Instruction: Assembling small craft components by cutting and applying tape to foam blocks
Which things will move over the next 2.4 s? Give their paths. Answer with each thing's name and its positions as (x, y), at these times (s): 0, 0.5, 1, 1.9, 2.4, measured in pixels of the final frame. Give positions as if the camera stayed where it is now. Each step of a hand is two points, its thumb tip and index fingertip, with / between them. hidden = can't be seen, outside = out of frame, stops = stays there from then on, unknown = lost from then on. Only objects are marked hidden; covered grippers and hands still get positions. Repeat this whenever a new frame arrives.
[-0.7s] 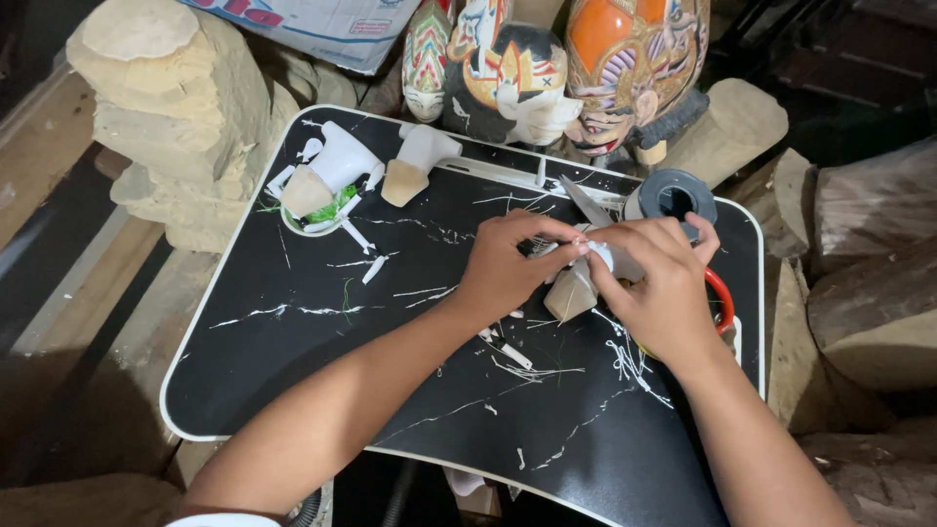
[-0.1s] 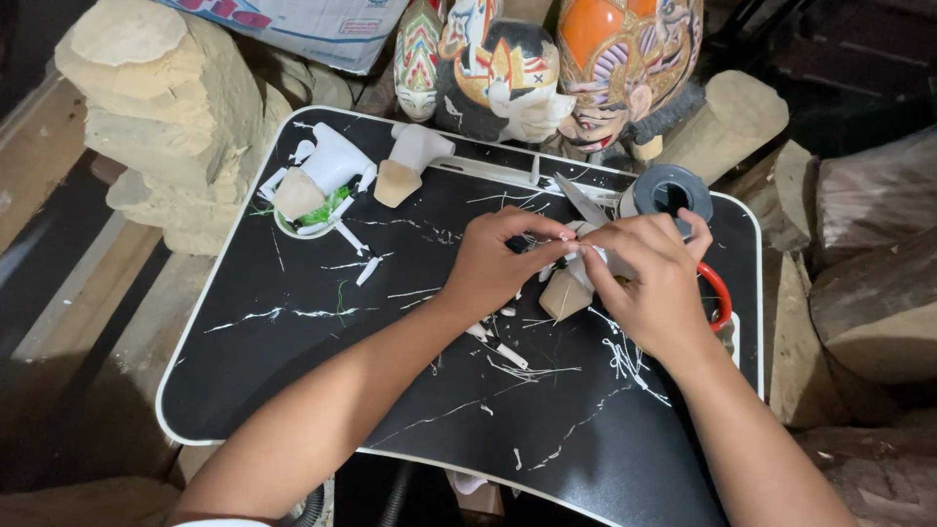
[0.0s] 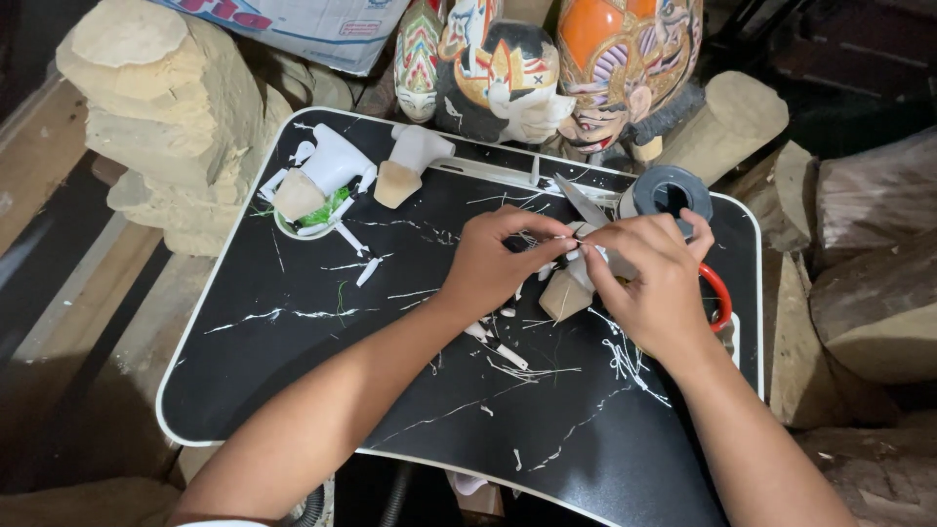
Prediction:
left hand: (574, 246)/(568, 227) (569, 249)/(568, 231) (561, 237)/(561, 227) (554, 232)/(555, 226) (546, 224)/(547, 216)
right hand: (588, 247)/(587, 245) (589, 245)/(587, 245) (591, 246)/(591, 246) (591, 245)/(592, 249) (627, 251)/(617, 231)

